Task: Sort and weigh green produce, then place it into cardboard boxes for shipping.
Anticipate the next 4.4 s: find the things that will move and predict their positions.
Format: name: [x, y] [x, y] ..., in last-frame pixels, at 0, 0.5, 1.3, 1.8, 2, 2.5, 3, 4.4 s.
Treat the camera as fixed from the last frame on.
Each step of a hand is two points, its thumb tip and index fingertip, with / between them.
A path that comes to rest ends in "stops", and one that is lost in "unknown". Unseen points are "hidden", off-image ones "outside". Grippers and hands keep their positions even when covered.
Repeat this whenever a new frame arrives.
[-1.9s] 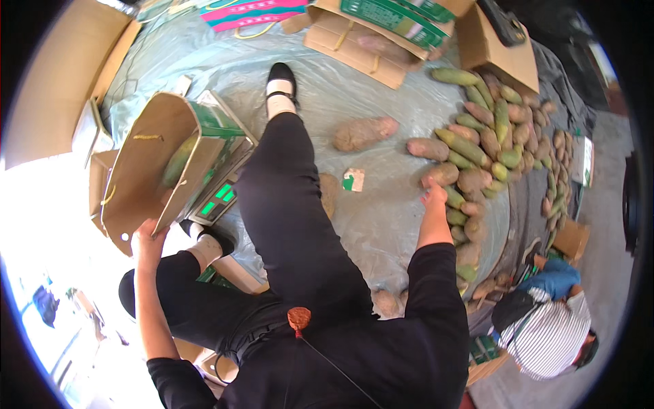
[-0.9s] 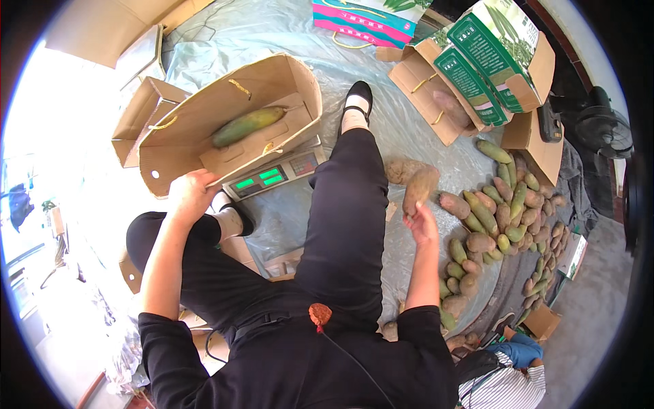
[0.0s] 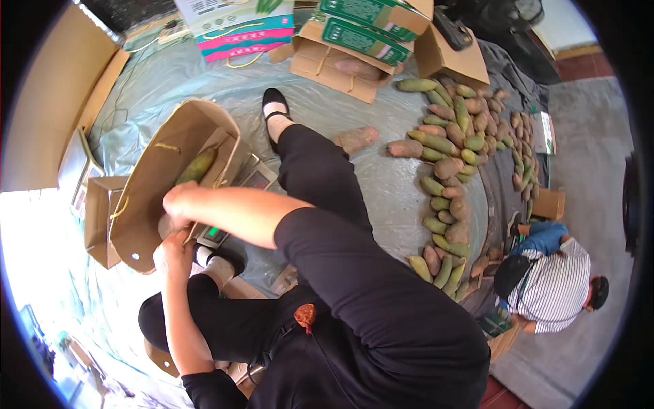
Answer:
brown radish: [170, 225] hidden hidden hidden hidden [199, 205] stops
pinkish-brown radish: [405, 149] [405, 149] [401, 150] [403, 173] [397, 187] [384, 184] [302, 77] hidden
right hand: [187, 229]/[180, 215] [225, 98]/[218, 76] [404, 159]/[404, 142] [406, 193]/[407, 173] [404, 187]/[403, 171] [381, 197]/[389, 179] [296, 112]/[300, 57] [420, 172]/[419, 161]

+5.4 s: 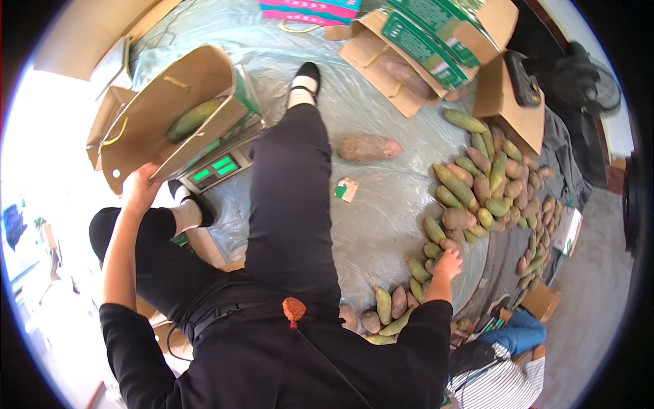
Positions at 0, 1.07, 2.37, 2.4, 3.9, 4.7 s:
plump brown radish: [451, 251] [285, 56] [157, 138] stops
right hand: [444, 261]/[450, 253] [293, 83]/[322, 16] [390, 160]/[399, 147] [394, 176]/[403, 165] [378, 284]/[378, 284] [381, 282]/[384, 280]

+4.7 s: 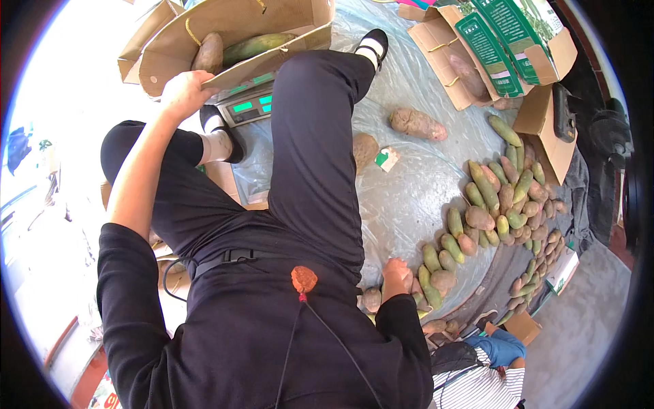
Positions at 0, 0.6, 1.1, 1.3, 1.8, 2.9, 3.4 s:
light green radish: hidden [392, 265] [416, 195] [445, 125] outside [274, 28] [274, 28]
left hand: [214, 90]/[213, 84] [219, 92]/[219, 84] [223, 91]/[223, 87] [222, 90]/[222, 88] [223, 90]/[224, 88] [219, 87]/[225, 69] [130, 123]/[123, 90]
right hand: [390, 262]/[393, 262] [396, 243]/[396, 245] [441, 200]/[438, 204] [478, 140]/[473, 141] outside [410, 216]/[411, 212] [302, 166]/[306, 164]

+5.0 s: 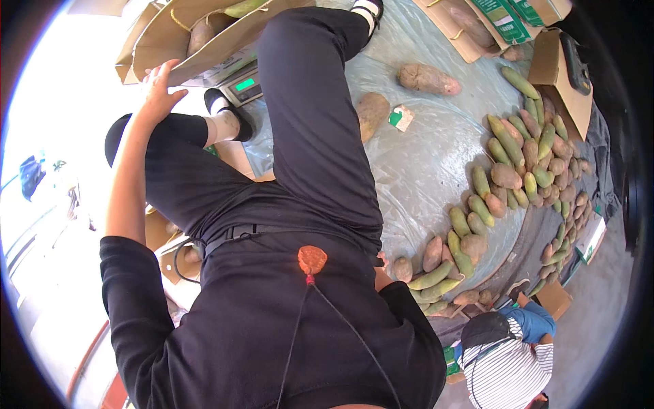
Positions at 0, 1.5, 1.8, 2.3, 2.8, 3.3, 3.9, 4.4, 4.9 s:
brown radish with pink tip: [381, 260] outside outside [274, 8] stops
left hand: [182, 90]/[178, 61] [176, 77]/[147, 51] [177, 75]/[146, 50] [178, 72]/[147, 47] [177, 74]/[143, 49] [173, 74]/[145, 48] [166, 75]/[145, 51] [160, 75]/[140, 54] [154, 74]/[138, 54]
right hand: [363, 262]/[373, 255] outside outside [413, 42]/[418, 35] [394, 170]/[395, 166] [381, 174]/[385, 169] [376, 173]/[380, 171] [383, 182]/[386, 178] [434, 212]/[439, 208]

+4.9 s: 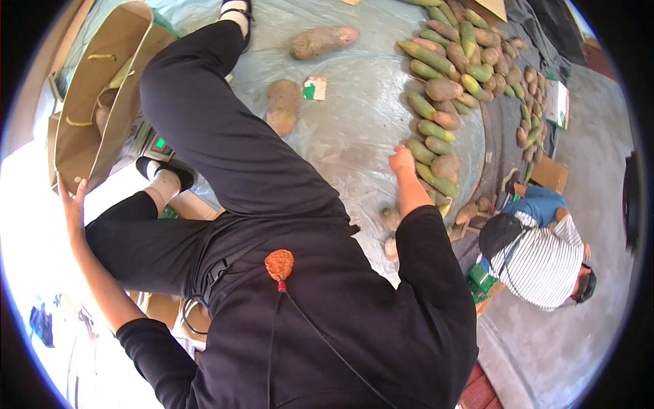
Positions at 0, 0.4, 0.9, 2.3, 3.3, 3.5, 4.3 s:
green radish: [420, 152] [418, 145] [423, 150] [378, 120] [357, 64] [359, 79] hidden
left hand: [82, 181]/[61, 173] [83, 177]/[60, 169] [85, 176]/[59, 171] [85, 169]/[54, 171] [91, 166]/[58, 169] [92, 168]/[59, 170] [113, 274]/[105, 280]
right hand: [391, 155]/[394, 149] [409, 156]/[409, 141] [412, 153]/[410, 146] [385, 116]/[391, 98] [385, 65]/[393, 56] [383, 84]/[384, 84] [304, 3]/outside

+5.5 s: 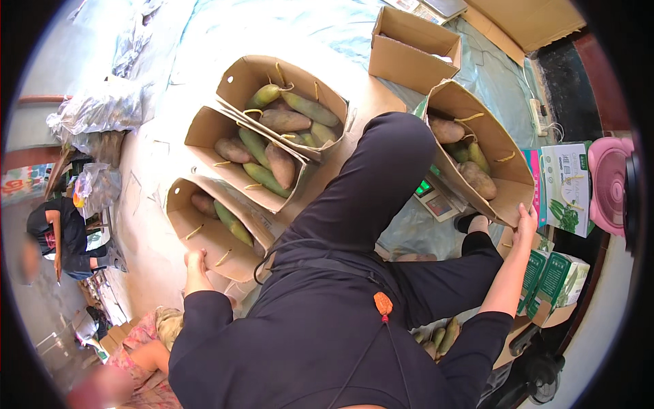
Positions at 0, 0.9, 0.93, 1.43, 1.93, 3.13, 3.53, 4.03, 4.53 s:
cardboard gift box with yellow handles: [475, 153] [475, 153] [475, 153] [475, 153] [475, 153] [475, 153] [475, 153] [462, 140] [327, 78]
cardboard gift box of radishes: [218, 230] [209, 255] [209, 255] [209, 255] hidden hidden hidden hidden hidden
cardboard gift box of radishes: [248, 158] [246, 163] [246, 162] [224, 216] [222, 234] [186, 224] stops
cardboard gift box of radishes: [283, 104] [283, 104] [283, 104] [283, 104] [283, 104] [242, 189] [264, 178] stops
left hand: [204, 250]/[200, 250] [227, 184]/[225, 189] [226, 186]/[225, 191] [207, 238]/[207, 236] [183, 232]/[171, 229] [200, 200]/[189, 191] [414, 85]/[398, 83] [403, 84]/[397, 85] [241, 61]/[243, 66]
right hand: [521, 202]/[526, 198] [517, 204]/[520, 200] [517, 205]/[520, 201] [516, 206]/[520, 201] [519, 208]/[522, 203] [514, 208]/[521, 202] [514, 203]/[517, 199] [518, 191]/[519, 185] [399, 96]/[416, 88]

